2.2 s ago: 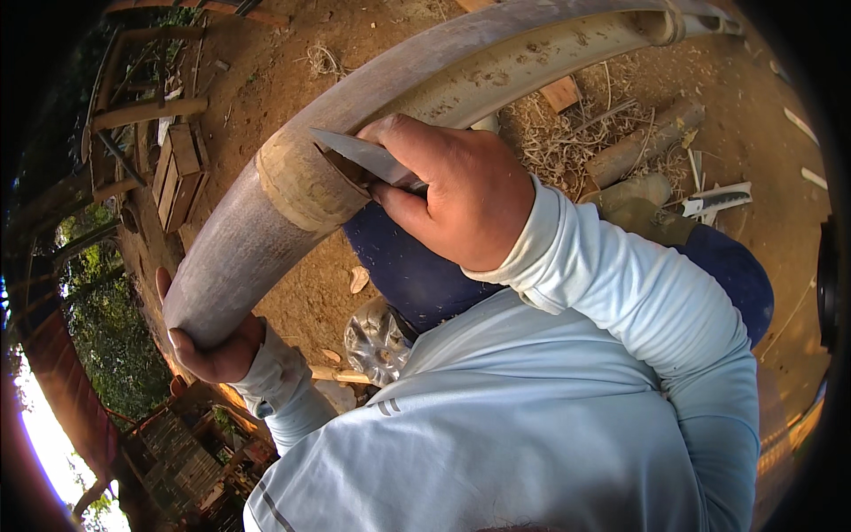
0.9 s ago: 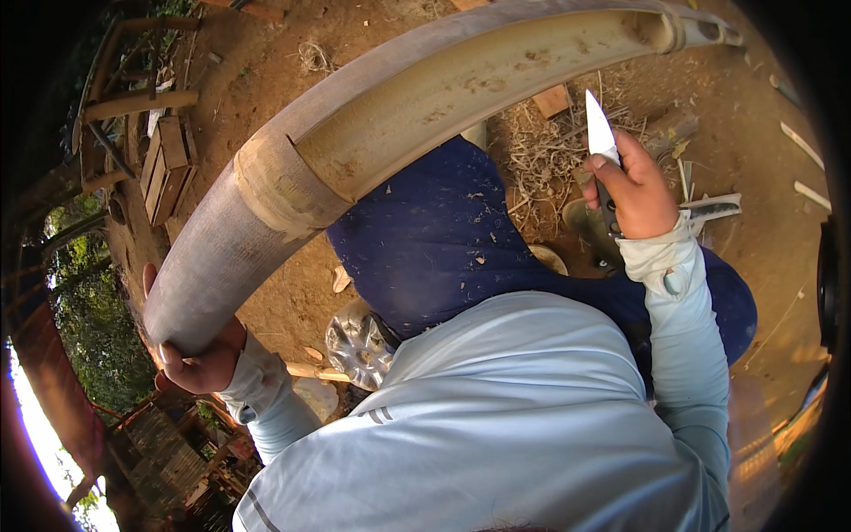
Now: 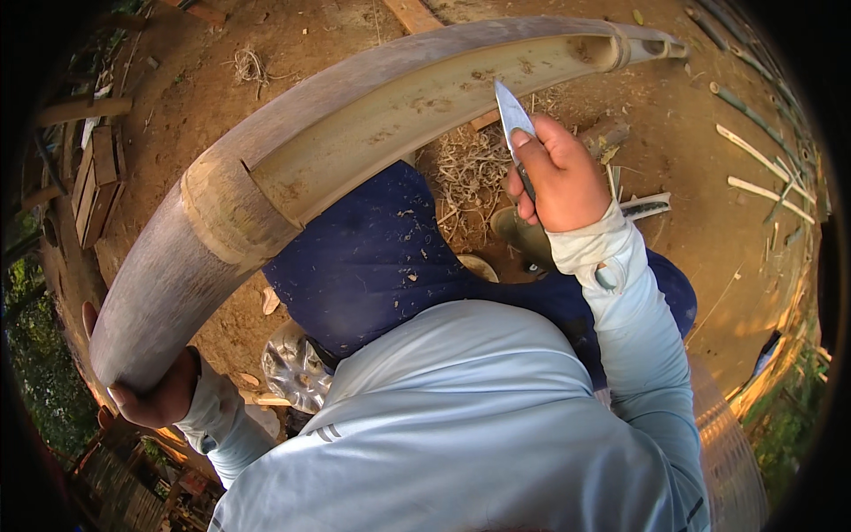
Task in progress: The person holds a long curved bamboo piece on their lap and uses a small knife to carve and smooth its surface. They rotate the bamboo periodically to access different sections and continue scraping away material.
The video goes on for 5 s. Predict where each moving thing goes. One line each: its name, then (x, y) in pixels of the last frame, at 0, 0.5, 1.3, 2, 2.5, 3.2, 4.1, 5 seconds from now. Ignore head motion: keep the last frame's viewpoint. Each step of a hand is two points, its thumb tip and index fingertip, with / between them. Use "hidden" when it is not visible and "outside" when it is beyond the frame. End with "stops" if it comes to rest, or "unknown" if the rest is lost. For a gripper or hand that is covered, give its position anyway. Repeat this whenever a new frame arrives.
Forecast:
small knife with black handle: (523, 144) (555, 128) (491, 147) (504, 131) (467, 154) (390, 197) (431, 164) (397, 191)
right hand: (522, 131)/(512, 143) (543, 114)/(535, 131) (495, 135)/(488, 156) (479, 135)/(475, 159) (453, 157)/(454, 181) (401, 188)/(412, 213) (406, 185)/(413, 208) (394, 194)/(410, 211)

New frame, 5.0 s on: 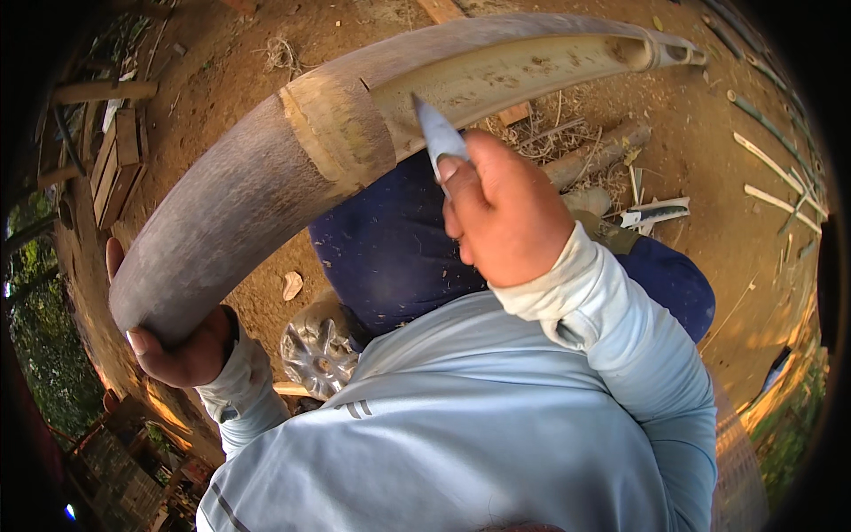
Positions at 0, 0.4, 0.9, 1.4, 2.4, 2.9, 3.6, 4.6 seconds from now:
small knife with black handle: (449, 157) (433, 166) (426, 170) (431, 161) (517, 114) (601, 110) (579, 90) (548, 101)
left hand: (125, 332)/(118, 245) (127, 333)/(119, 246) (125, 332)/(117, 246) (124, 331)/(117, 245) (105, 315)/(117, 240) (106, 310)/(122, 228) (109, 313)/(124, 237) (118, 313)/(126, 232)
right hand: (447, 158)/(460, 178) (442, 163)/(448, 182) (439, 166)/(446, 187) (432, 167)/(442, 185) (514, 113)/(509, 135) (597, 95)/(584, 100) (584, 84)/(572, 99) (528, 111)/(524, 130)

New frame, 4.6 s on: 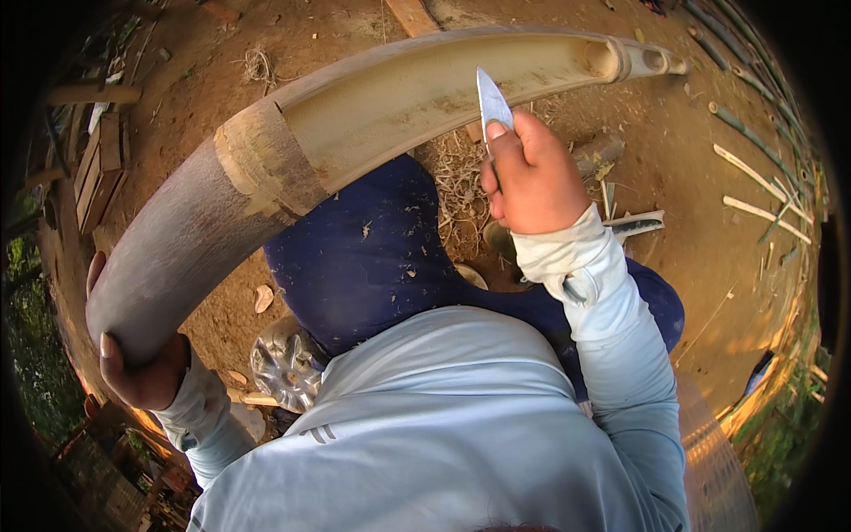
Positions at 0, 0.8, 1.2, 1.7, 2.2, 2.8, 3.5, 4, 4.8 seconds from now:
long bamboo pole with carved openings: (396, 96) (387, 96) (390, 96) (394, 96) (394, 96) (389, 87) (392, 85) (393, 81) (413, 73)
small knife with black handle: (496, 128) (439, 142) (376, 188) (364, 196) (368, 188) (416, 147) (367, 179) (392, 152) (495, 184)
right hand: (473, 140)/(471, 159) (414, 168)/(426, 190) (388, 182)/(401, 202) (375, 189)/(392, 207) (365, 195)/(388, 214) (415, 154)/(425, 179) (372, 185)/(398, 199) (369, 180)/(392, 193) (444, 195)/(466, 158)

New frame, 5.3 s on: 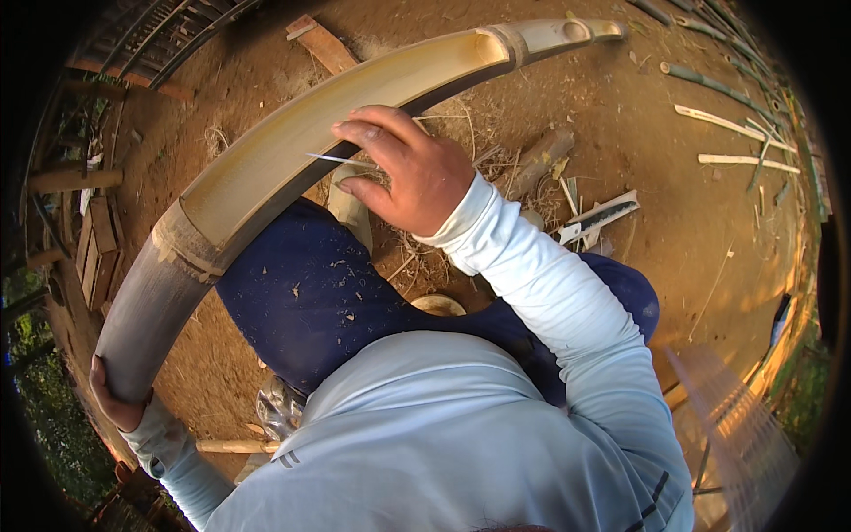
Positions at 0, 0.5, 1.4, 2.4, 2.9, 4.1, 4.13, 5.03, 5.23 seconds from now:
long bamboo pole with carved openings: (339, 110) (338, 112) (264, 178) (284, 165) (366, 118) (360, 176) (362, 174) (368, 171) (370, 172)
small knife with black handle: (366, 165) (480, 78) (467, 90) (466, 86) (443, 103) (545, 210) (548, 214) (511, 207) (504, 208)
left hand: (89, 363)/(102, 338) (89, 365)/(100, 343) (82, 389)/(89, 356) (177, 321)/(162, 317) (237, 320)/(206, 252) (326, 250)/(326, 130) (331, 244)/(328, 127) (321, 233)/(366, 115) (322, 236)/(381, 126)
right hand: (354, 189)/(344, 132) (462, 98)/(469, 56) (445, 109)/(463, 78) (439, 115)/(458, 82) (423, 129)/(447, 95) (525, 197)/(516, 187) (532, 198)/(522, 190) (484, 211)/(484, 194) (478, 214)/(476, 196)

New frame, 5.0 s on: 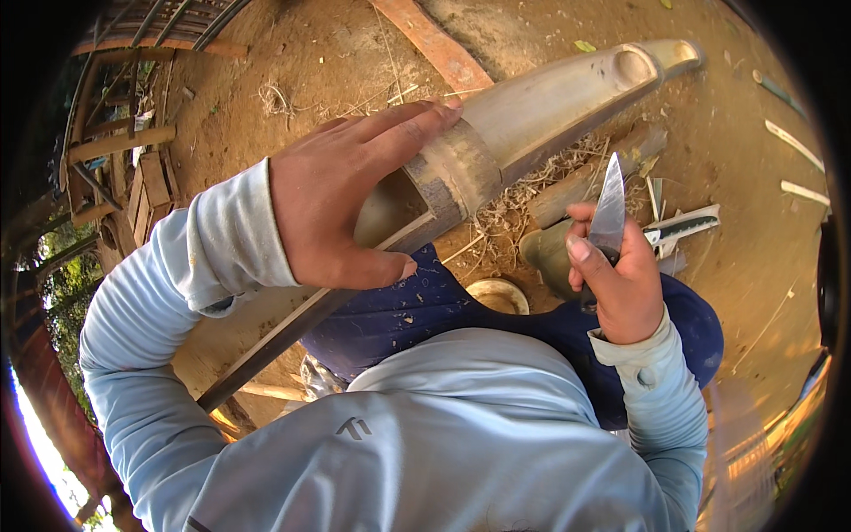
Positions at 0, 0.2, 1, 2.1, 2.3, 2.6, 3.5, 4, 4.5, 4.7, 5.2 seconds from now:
long bamboo pole with carved openings: (441, 178) (444, 180) (436, 163) (438, 165) (440, 164) (442, 163) (447, 190) (431, 179) (377, 201) (386, 199) (308, 190)
small knife with black handle: (604, 239) (595, 237) (595, 219) (586, 221) (586, 220) (586, 219) (579, 219) (586, 218) (574, 226) (574, 213) (557, 208)
left hand: (379, 247)/(441, 104) (380, 252)/(460, 121) (384, 268)/(423, 107) (381, 265)/(426, 108) (381, 262)/(430, 106) (393, 273)/(425, 109) (404, 276)/(439, 116) (367, 264)/(425, 99) (320, 285)/(381, 115) (327, 279)/(385, 122) (231, 289)/(239, 149)
right hand: (574, 241)/(574, 212) (566, 242)/(565, 212) (603, 208)/(581, 173) (607, 204)/(564, 188) unknown

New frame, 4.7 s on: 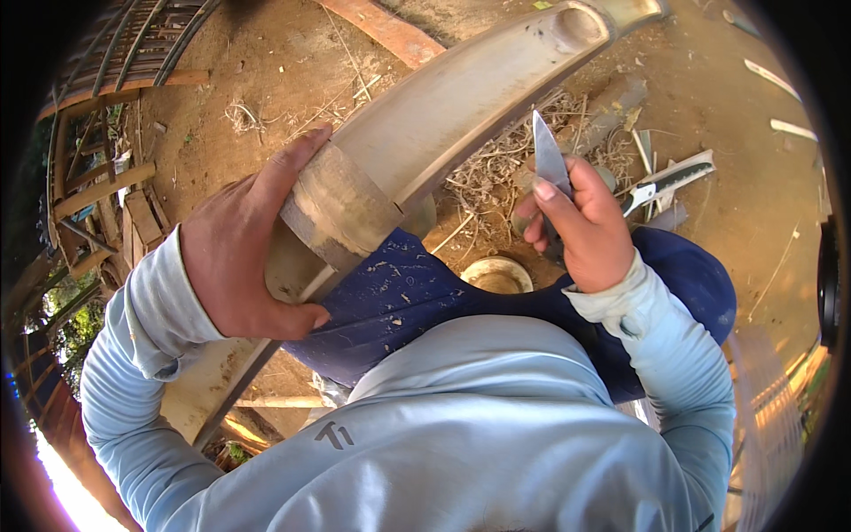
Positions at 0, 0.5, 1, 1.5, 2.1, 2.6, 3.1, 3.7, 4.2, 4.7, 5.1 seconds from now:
long bamboo pole with carved openings: (340, 206) (264, 213) (280, 199) (202, 243) (86, 200) (134, 179) (161, 228) (227, 212) (247, 202) (274, 224) (263, 208)
small knife with black handle: (552, 182) (529, 181) (455, 119) (419, 130) (561, 61) (564, 58) (488, 84) (558, 50) (555, 57) (551, 100) (538, 102)
left hand: (301, 296)/(324, 128) (215, 321)/(191, 189) (312, 401)/(279, 368) (139, 377)/(113, 320) (37, 335)/(29, 256) (60, 265)/(72, 224) (80, 386)/(65, 325) (143, 438)/(97, 372) (147, 396)/(121, 334) (191, 411)/(149, 323) (163, 399)/(135, 308)
right hand: (540, 182)/(531, 181) (496, 192)/(508, 131) (422, 161)/(440, 107) (382, 167)/(399, 128) (513, 35)/(524, 10) (543, 32)/(537, 26) (448, 114)/(479, 54) (513, 76)/(540, 36) (516, 83)/(537, 29) (507, 116)/(549, 46) (496, 122)/(544, 51)

